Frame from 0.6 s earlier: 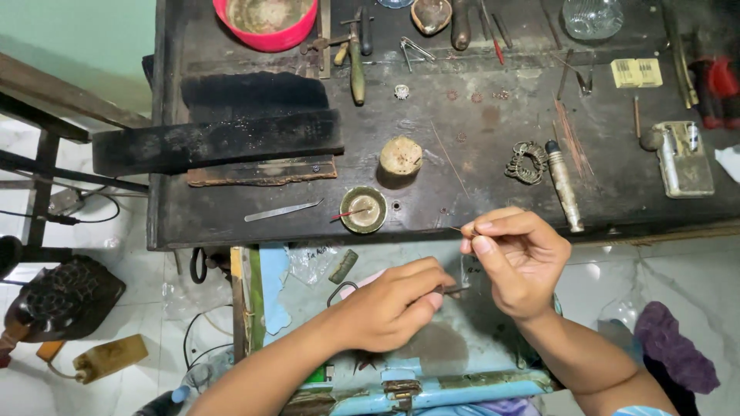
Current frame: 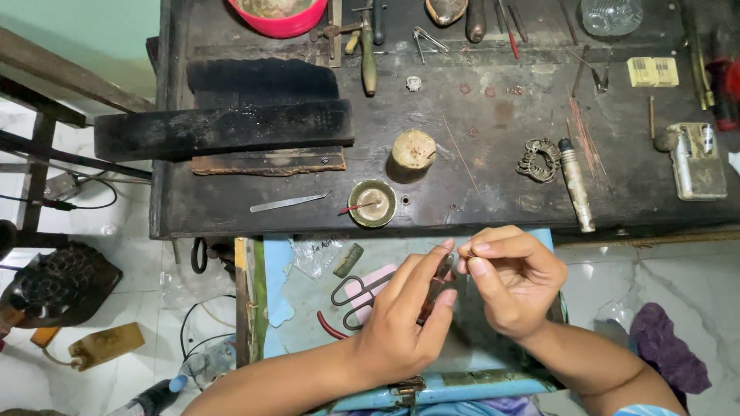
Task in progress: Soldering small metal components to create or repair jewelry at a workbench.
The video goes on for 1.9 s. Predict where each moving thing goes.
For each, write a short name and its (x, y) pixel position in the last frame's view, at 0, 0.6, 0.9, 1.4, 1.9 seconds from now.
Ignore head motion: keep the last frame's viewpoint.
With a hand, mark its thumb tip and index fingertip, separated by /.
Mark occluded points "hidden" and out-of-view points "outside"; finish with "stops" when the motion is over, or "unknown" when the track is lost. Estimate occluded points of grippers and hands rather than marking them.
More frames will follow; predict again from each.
small dark metal pliers: (437, 287) (441, 282) (443, 284) (444, 284) (448, 298)
thin copper wire piece: (460, 255) (459, 258) (459, 261) (460, 263) (458, 287)
left hand: (449, 294)/(448, 246) (447, 294)/(447, 243) (449, 296)/(450, 245) (449, 296)/(452, 247) (452, 305)/(457, 260)
right hand: (475, 261)/(480, 254) (469, 264)/(474, 259) (470, 269)/(474, 262) (469, 270)/(473, 264) (473, 294)/(483, 288)

